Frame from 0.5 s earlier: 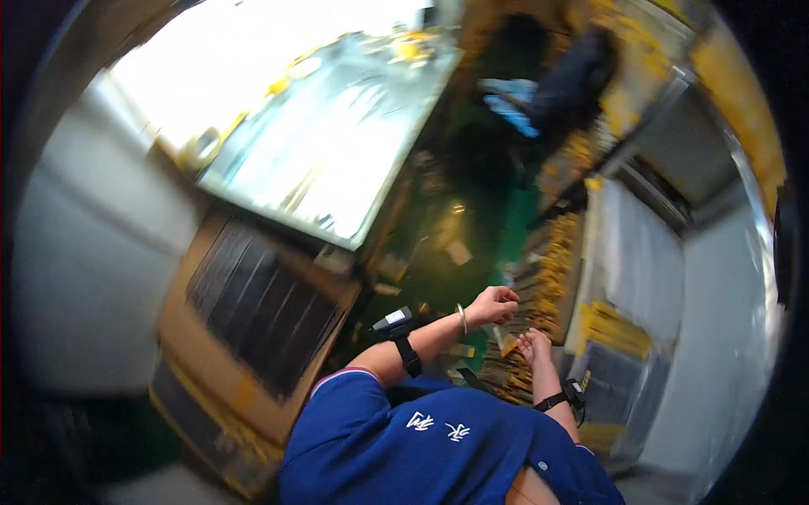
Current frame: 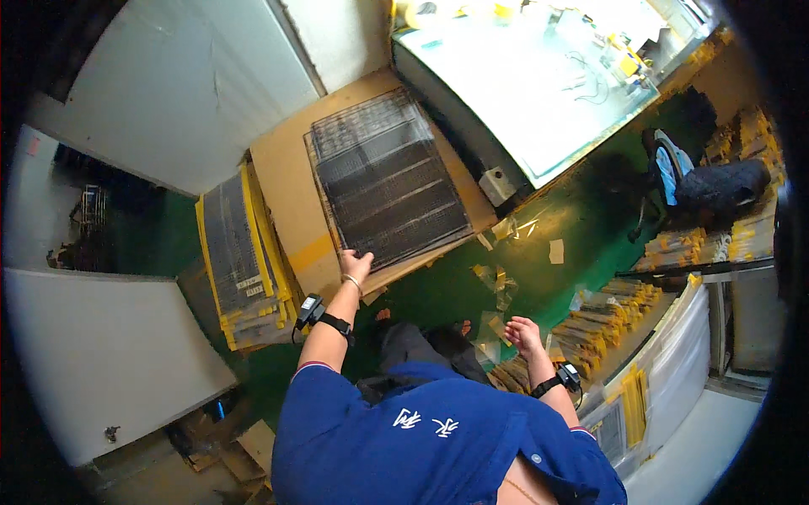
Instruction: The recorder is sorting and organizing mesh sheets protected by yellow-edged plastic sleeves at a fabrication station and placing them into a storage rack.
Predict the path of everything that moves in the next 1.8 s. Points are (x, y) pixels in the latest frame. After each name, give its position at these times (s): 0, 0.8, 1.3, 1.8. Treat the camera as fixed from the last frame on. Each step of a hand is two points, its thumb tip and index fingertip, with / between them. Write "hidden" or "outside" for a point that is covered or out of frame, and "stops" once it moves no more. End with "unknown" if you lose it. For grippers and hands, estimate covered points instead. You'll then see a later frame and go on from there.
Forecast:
black grid-patterned mesh sheet: (387, 186) (393, 178) (367, 183) (367, 183)
left hand: (371, 255)/(353, 251) (384, 244)/(379, 244) (330, 276)/(328, 276) (240, 386)/(240, 385)
right hand: (513, 322)/(514, 317) (487, 352)/(492, 347) (469, 321)/(469, 318) (392, 296)/(390, 290)

